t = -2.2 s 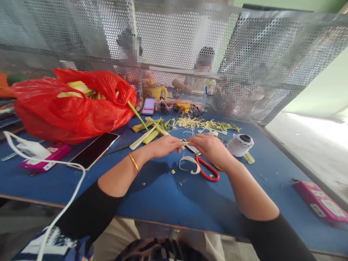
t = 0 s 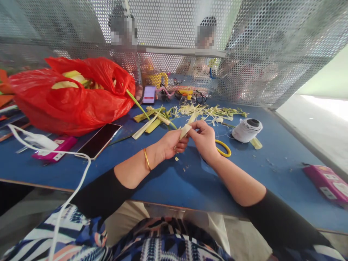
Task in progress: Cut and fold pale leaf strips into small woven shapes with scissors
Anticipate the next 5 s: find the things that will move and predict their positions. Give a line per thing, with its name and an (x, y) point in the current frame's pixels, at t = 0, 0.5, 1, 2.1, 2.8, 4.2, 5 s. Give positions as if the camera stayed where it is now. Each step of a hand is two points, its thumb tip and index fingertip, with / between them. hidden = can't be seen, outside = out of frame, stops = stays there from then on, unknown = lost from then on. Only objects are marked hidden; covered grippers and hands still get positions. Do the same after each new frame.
bundle of pale leaf strips: (187, 128) (193, 124) (190, 128) (182, 133) (187, 131) (161, 148) (162, 150)
left hand: (188, 134)/(183, 136) (192, 128)/(191, 138) (185, 133)/(183, 140) (180, 140)/(173, 145) (188, 132)/(187, 141) (189, 130)/(189, 139) (188, 134)/(188, 139)
right hand: (188, 129)/(188, 133) (196, 120)/(199, 127) (187, 131)/(185, 114) (194, 133)/(199, 141) (186, 134)/(187, 143) (189, 130)/(187, 135) (196, 125)/(192, 129)

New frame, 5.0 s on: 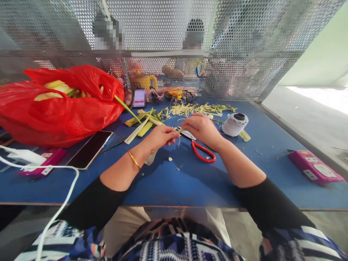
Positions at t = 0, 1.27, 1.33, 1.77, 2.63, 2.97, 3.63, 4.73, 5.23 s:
bundle of pale leaf strips: (154, 152) (160, 156) (160, 156) (161, 156) (167, 161) (158, 152) hidden (157, 152) (150, 142)
red and yellow handled scissors: (199, 147) (199, 147) (199, 147) (199, 147) (199, 147) (199, 147) (195, 145) (207, 151) (213, 152)
spool of white thread: (235, 125) (235, 125) (235, 125) (235, 125) (215, 125) (219, 126) (235, 125) stops
left hand: (178, 134)/(179, 138) (176, 133)/(178, 137) (176, 134)/(178, 137) (178, 135)/(180, 136) (183, 137)/(181, 138) (170, 129)/(171, 129) unknown
right hand: (185, 124)/(182, 128) (215, 122)/(211, 121) (213, 123)/(208, 122) (199, 125)/(194, 122) (201, 121)/(215, 116) (211, 123)/(218, 119) (207, 153)/(201, 143) (199, 139)/(200, 150) (203, 152)/(208, 149)

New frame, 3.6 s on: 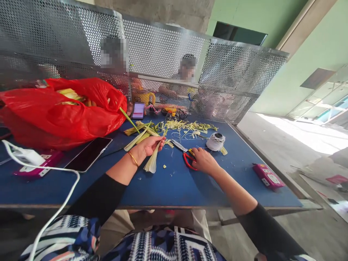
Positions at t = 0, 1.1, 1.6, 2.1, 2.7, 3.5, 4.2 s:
bundle of pale leaf strips: hidden (154, 159) (150, 150) (147, 149) (147, 149) (149, 151) (153, 155)
red and yellow handled scissors: (187, 154) (196, 157) (200, 160) (197, 159) (194, 159) (193, 136) (182, 142)
right hand: (195, 162)/(191, 154) (189, 149)/(190, 159) (192, 160)/(196, 159) unknown

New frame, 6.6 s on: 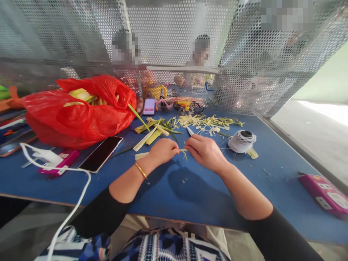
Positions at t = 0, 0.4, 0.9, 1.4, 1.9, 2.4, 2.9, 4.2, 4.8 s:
bundle of pale leaf strips: (158, 152) (166, 148) (151, 152) (161, 151) (167, 145) (174, 153) (157, 150) (175, 155) (169, 146)
left hand: (177, 151)/(177, 157) (181, 141)/(181, 146) (178, 147)/(179, 153) (177, 136)/(180, 140) (177, 139)/(180, 143) (186, 156)/(186, 160) (177, 140)/(179, 144) (185, 157)/(185, 161) (178, 139)/(181, 142)
right hand: (186, 145)/(185, 150) (188, 142)/(190, 148) (182, 148)/(182, 153) (184, 148)/(187, 152) (179, 150)/(179, 157) (190, 139)/(192, 144) (180, 149)/(179, 154) (188, 143)/(188, 148) (182, 149)/(184, 156)

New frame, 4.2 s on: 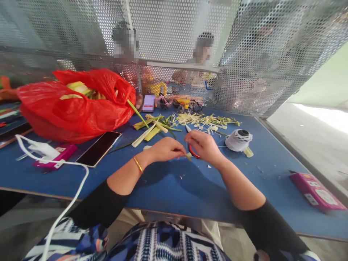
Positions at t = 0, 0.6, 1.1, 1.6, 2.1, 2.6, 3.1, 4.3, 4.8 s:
bundle of pale leaf strips: (173, 152) (168, 142) (164, 153) (165, 155) (191, 163) (185, 164) (183, 179) (183, 177) (182, 184)
left hand: (183, 154)/(183, 158) (177, 136)/(179, 139) (177, 136)/(180, 138) (178, 135)/(182, 136) (185, 142)/(184, 145) (179, 136)/(176, 142) (183, 142)/(181, 147) (184, 149)/(183, 148) (186, 154)/(184, 152)
right hand: (187, 139)/(186, 145) (180, 145)/(182, 152) (183, 141)/(181, 147) (185, 140)/(184, 145) (189, 139)/(191, 144) (184, 142)/(186, 145) (180, 149)/(182, 152) (185, 147)/(187, 150) (183, 147)/(186, 150)

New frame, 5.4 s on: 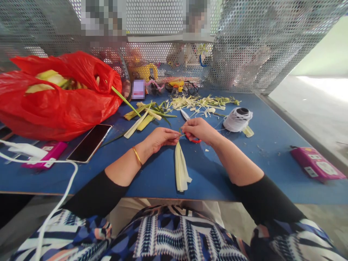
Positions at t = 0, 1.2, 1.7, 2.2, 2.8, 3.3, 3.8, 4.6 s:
bundle of pale leaf strips: (181, 167) (180, 160) stops
left hand: (181, 137)/(180, 136) (183, 129)/(176, 129) (182, 127)/(176, 129) (182, 128)/(176, 130) (182, 127)/(176, 129) (182, 128)/(176, 129) (181, 127)/(176, 129) (181, 132)/(177, 130)
right hand: (180, 130)/(184, 133) (183, 131)/(178, 126) (182, 128)/(180, 126) (180, 130)/(175, 129) (180, 129)/(178, 126) (181, 128)/(180, 130) stops

